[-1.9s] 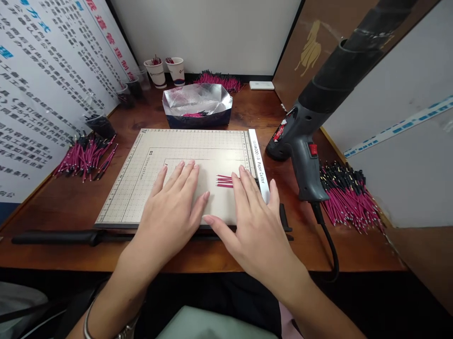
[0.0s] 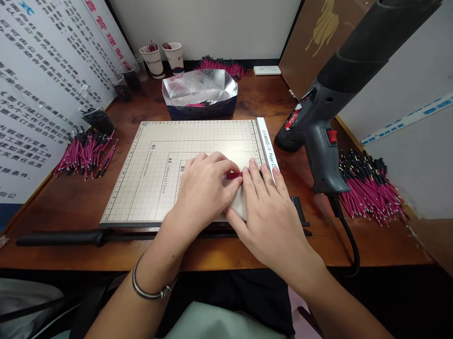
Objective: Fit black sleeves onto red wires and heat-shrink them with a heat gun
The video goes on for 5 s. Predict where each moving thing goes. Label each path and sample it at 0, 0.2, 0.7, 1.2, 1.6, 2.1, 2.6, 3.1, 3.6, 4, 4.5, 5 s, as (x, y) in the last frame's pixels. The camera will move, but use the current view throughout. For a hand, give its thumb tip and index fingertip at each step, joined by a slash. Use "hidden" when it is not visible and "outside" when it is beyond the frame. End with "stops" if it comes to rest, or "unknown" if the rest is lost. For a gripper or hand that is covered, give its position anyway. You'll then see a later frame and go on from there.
left hand: (238, 175)/(237, 176) (236, 175)/(236, 176) (228, 169)/(229, 175) (229, 168)/(234, 174) (231, 169)/(238, 175) (235, 174)/(233, 181) (226, 171)/(229, 174) (235, 199)/(223, 173) (242, 205)/(225, 174) (245, 204)/(225, 173) (246, 209)/(225, 174) (251, 200)/(226, 168)

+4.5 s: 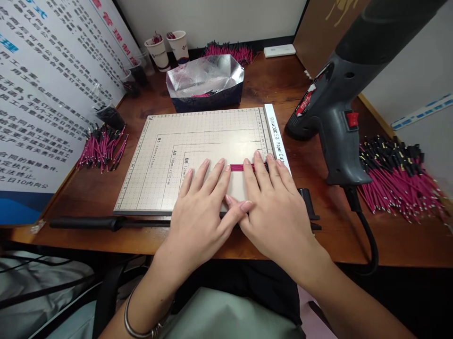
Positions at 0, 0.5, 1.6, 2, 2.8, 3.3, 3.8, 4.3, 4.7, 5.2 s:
bunch of red wires with black sleeves: (248, 168) (244, 167) (247, 167) (247, 169) (247, 169) (255, 168) stops
left hand: (249, 200)/(229, 166) (254, 191)/(231, 159) (258, 195)/(239, 161) (262, 199)/(245, 164) (260, 200)/(248, 166) (274, 217)/(247, 168) (283, 230)/(256, 169) (283, 233)/(259, 169) (287, 236)/(260, 170) (286, 235)/(261, 170)
right hand: (228, 194)/(245, 160) (235, 193)/(244, 160) (240, 192)/(247, 160) (241, 194)/(246, 160) (241, 194)/(247, 161) (283, 156)/(273, 150) (269, 158)/(267, 165) (279, 154)/(269, 152) (268, 160)/(261, 149) (268, 161)/(259, 154)

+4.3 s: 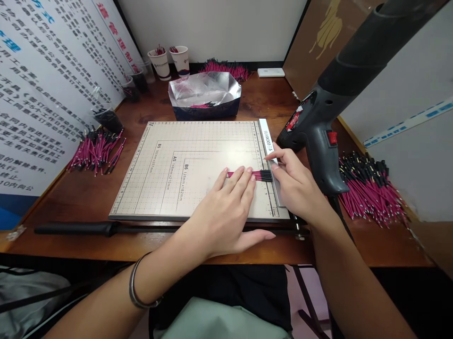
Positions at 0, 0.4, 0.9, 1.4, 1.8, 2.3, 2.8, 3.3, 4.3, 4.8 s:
bunch of red wires with black sleeves: (253, 175) (254, 175) (252, 175) (253, 175) (253, 175) (252, 175) (254, 175) (256, 175) (228, 165) (224, 165)
right hand: (272, 163)/(263, 161) (263, 168)/(255, 158) (263, 169)/(254, 162) (264, 172)/(257, 165) (265, 172)/(256, 165) (263, 172)/(257, 162) (265, 167)/(261, 159) (276, 158)/(270, 151) (249, 203)/(252, 185) (250, 205)/(251, 186)

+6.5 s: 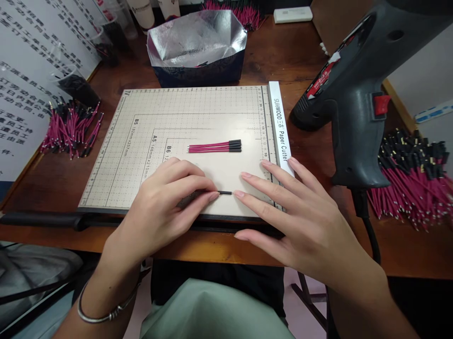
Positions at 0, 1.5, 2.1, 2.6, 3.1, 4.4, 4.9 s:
red wire with black sleeve: hidden (217, 157) (202, 180) (206, 178) (206, 179) (201, 180) (201, 180)
left hand: (214, 189)/(215, 191) (220, 153)/(221, 159) (212, 178)/(210, 182) (219, 178)/(217, 181) (219, 179)/(216, 183) outside/(255, 51) (247, 155)/(231, 162)
right hand: (239, 229)/(238, 197) (238, 223)/(244, 179) (232, 235)/(233, 185) (232, 234)/(232, 184) (232, 234)/(232, 184) (240, 190)/(240, 153) (250, 209)/(245, 174)

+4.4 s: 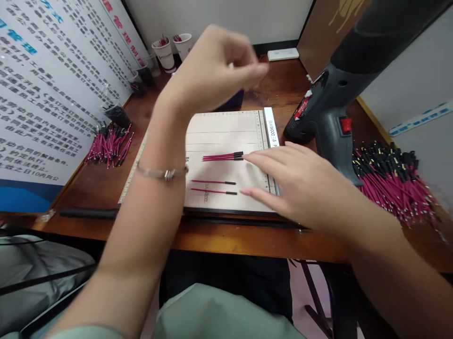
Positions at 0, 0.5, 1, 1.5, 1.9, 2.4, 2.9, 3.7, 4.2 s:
left hand: (263, 74)/(251, 96) (248, 162)/(236, 169) (226, 177)/(221, 183) (228, 183)/(222, 187) stops
right hand: (243, 188)/(242, 162) (251, 203)/(246, 178) (257, 239)/(241, 188) (255, 236)/(239, 187) (253, 232)/(239, 186) (253, 232)/(239, 186) (252, 229)/(240, 187) (252, 230)/(240, 187) (256, 226)/(242, 183)

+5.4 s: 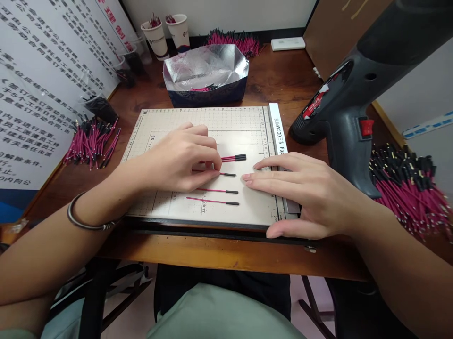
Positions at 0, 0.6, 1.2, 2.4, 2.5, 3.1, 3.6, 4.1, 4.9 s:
bunch of red wires with black sleeves: (226, 159) (226, 159) (226, 159) (226, 159) (226, 159) (226, 159) (226, 159) (224, 159) (224, 150)
left hand: (218, 171)/(215, 176) (225, 173)/(221, 176) (225, 174)/(222, 178) (225, 173)/(224, 177) (225, 172)/(224, 177) (223, 174)/(222, 179) (223, 178)/(222, 183) (227, 161)/(227, 164) (226, 159)/(222, 165)
right hand: (263, 235)/(245, 186) (259, 242)/(242, 186) (257, 241)/(242, 187) (253, 244)/(241, 188) (252, 245)/(241, 187) (252, 236)/(243, 188) (254, 226)/(246, 184) (261, 183)/(253, 173) (259, 190)/(251, 172)

